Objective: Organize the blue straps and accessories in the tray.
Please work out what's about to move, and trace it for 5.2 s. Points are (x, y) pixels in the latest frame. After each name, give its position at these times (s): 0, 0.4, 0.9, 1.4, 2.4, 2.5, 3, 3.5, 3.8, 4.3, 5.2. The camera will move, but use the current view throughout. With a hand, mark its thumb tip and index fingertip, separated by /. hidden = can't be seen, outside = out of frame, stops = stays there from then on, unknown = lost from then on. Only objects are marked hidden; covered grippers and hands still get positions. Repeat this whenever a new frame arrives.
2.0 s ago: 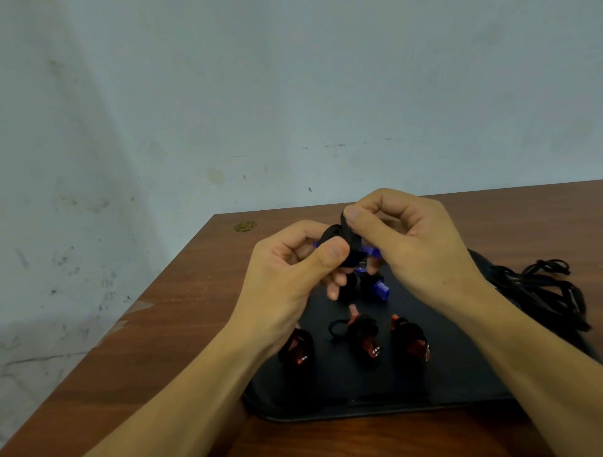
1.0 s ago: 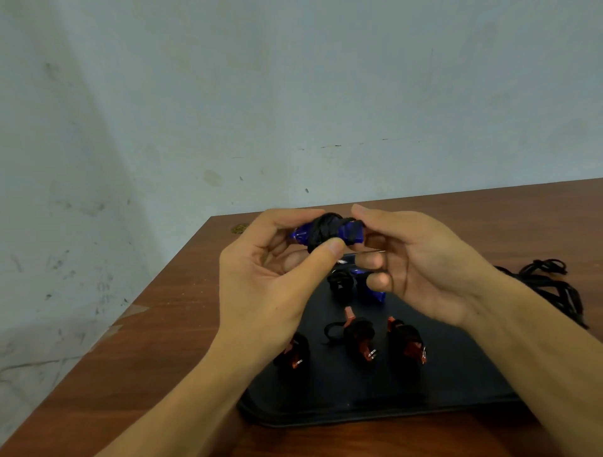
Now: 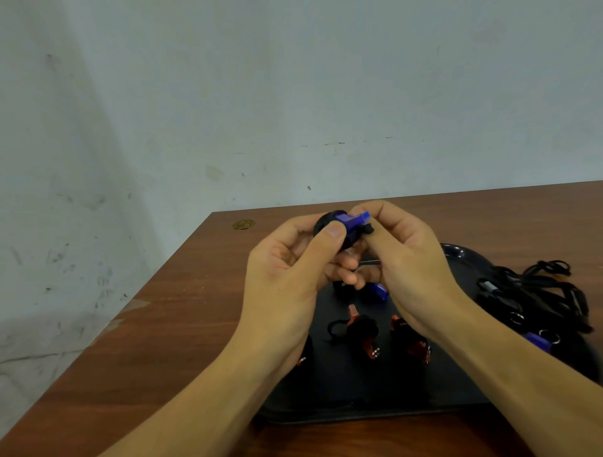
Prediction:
blue whistle with black lanyard: (339, 229) (334, 229) (317, 223) (296, 207) (347, 240) (339, 246) (361, 241) (335, 227) (345, 230) (340, 241) (329, 237)
left hand: (335, 230)/(347, 222) (326, 223)/(341, 225) (309, 215)/(332, 219) (292, 197)/(316, 200) (337, 249)/(359, 238) (351, 251)/(366, 235) (361, 249)/(367, 197) (339, 231)/(343, 205) (351, 238)/(354, 211) (349, 244)/(343, 223) (321, 221)/(329, 219)
right hand: (352, 219)/(339, 227) (398, 169)/(390, 211) (355, 227)/(367, 227) (434, 197)/(429, 247) unknown

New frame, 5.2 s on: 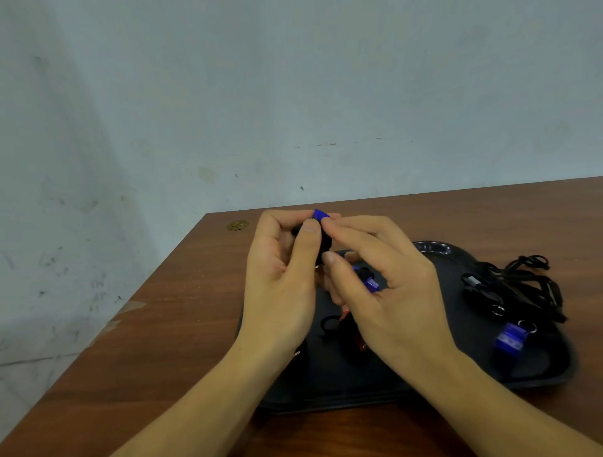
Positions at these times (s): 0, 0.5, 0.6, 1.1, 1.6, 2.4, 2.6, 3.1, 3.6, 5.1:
blue whistle with black lanyard: (319, 236) (318, 252) (319, 251) (313, 250) (326, 249) (417, 242) (416, 261) (413, 271) stops
blue whistle with black lanyard and metal ring: (512, 338) (512, 338) (512, 338) (512, 338) (512, 338) (512, 338) (512, 338) (512, 338) (512, 338) (376, 122)
left hand: (312, 221)/(320, 219) (318, 232)/(331, 228) (315, 235)/(331, 226) (308, 239)/(328, 229) (324, 235)/(333, 234) (411, 223)/(414, 202) (391, 214)/(394, 210) (373, 230)/(372, 246) (385, 223)/(377, 248) (348, 136)/(369, 182)
right hand: (333, 251)/(326, 219) (319, 260)/(321, 243) (319, 259)/(324, 244) (313, 260)/(325, 247) (323, 261)/(334, 256) (425, 242)/(424, 237) (431, 255)/(432, 245) (426, 274)/(437, 278) (484, 281)/(455, 290) (474, 138)/(445, 172)

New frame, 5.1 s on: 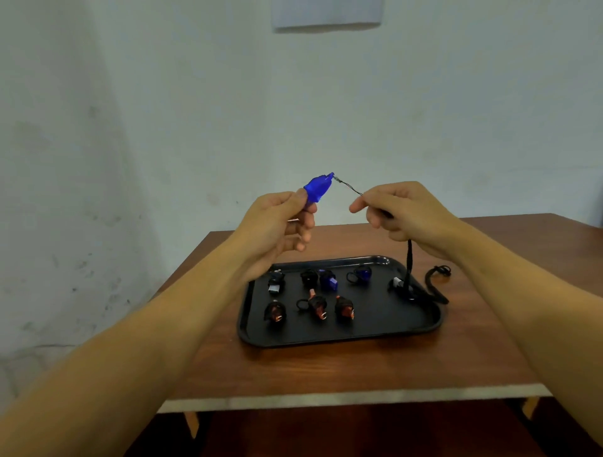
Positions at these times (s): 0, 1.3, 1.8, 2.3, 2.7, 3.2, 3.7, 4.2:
blue whistle with black lanyard and metal ring: (318, 188) (327, 223) (305, 246) (319, 253) (326, 254) (307, 258) (311, 249) (294, 248)
left hand: (306, 193)/(315, 214) (308, 227)/(316, 237) (303, 247)/(301, 251) (304, 251)/(304, 251) (307, 253)/(314, 252) (298, 257)/(296, 260) (293, 247)/(299, 246) (283, 250)/(280, 254)
right hand: (365, 196)/(352, 211) (308, 216)/(312, 221) (307, 254)/(310, 261) (308, 241)/(308, 246) (318, 247)/(324, 256) (311, 265)/(319, 275) (304, 252)/(307, 266) (301, 253)/(302, 263)

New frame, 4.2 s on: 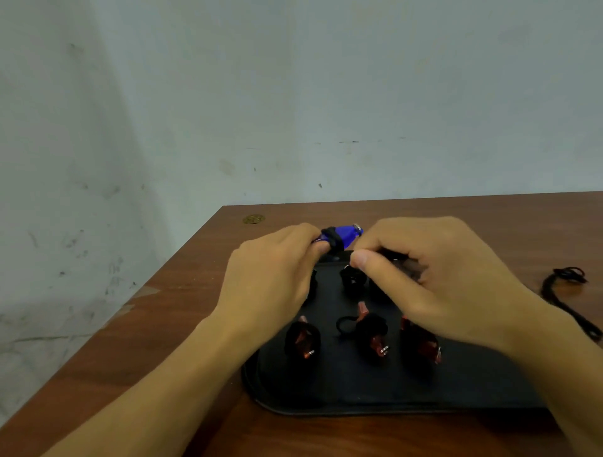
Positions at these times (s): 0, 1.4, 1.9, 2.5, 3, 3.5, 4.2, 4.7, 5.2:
blue whistle with black lanyard and metal ring: (339, 237) (398, 294) (361, 231) (338, 220) (336, 225) (335, 260) (334, 262) (338, 252) (315, 251)
left hand: (321, 240)/(314, 245) (366, 276)/(363, 276) (331, 239)/(342, 243) (319, 230)/(326, 243) (332, 240)/(323, 272) (363, 272)/(350, 221) (313, 238)/(324, 271) (324, 234)/(350, 245) (315, 226)/(336, 245)
right hand: (358, 250)/(356, 268) (368, 259)/(370, 269) (342, 258)/(357, 272) (346, 239)/(345, 240) (343, 236)/(345, 224) (347, 249)/(335, 248) (342, 250)/(332, 251) (346, 248)/(336, 244) (342, 244)/(322, 225)

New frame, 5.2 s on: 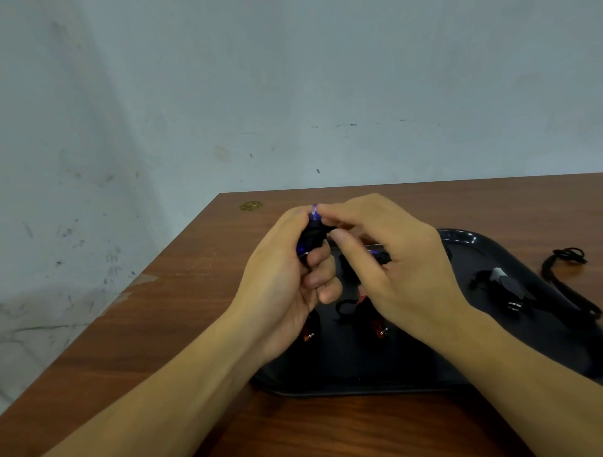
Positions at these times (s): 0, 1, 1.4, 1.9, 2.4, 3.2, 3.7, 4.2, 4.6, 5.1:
blue whistle with black lanyard and metal ring: (313, 234) (319, 237) (322, 228) (312, 227) (314, 232) (325, 237) (339, 241) (333, 236) (366, 209) (498, 317)
left hand: (313, 208)/(335, 227) (315, 214)/(352, 239) (327, 223)/(335, 231) (316, 219)/(316, 231) (324, 213)/(338, 221) (351, 257)/(329, 257) (366, 261)/(360, 246) (354, 221)/(367, 242) (320, 195)/(354, 212) (345, 213)/(364, 246)
right hand: (341, 226)/(321, 206) (332, 236)/(321, 226) (334, 227)/(327, 217) (328, 225)/(322, 207) (322, 236)/(327, 226) (338, 234)/(327, 214) (349, 217)/(322, 235) (336, 234)/(318, 214) (365, 215)/(360, 189) (460, 302)/(476, 296)

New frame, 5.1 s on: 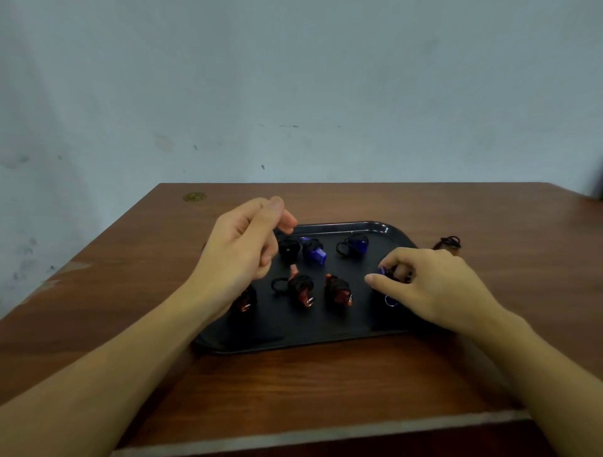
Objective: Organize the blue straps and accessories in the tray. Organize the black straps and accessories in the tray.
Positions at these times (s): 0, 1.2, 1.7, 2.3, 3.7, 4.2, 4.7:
black whistle with grey tip and lanyard: hidden (377, 237) (274, 201) (288, 195) (301, 238) (271, 202) (298, 236)
left hand: (276, 199)/(293, 228) (293, 220)/(298, 241) (263, 211)/(270, 222) (271, 213)/(276, 233) (288, 238)/(286, 247) (258, 207)/(260, 219) (285, 233)/(282, 234)
right hand: (367, 274)/(381, 271) (392, 228)/(386, 224) (303, 196)/(288, 191) (330, 198)/(316, 197) (287, 217)/(289, 229) (279, 225)/(292, 245) (291, 213)/(309, 233)

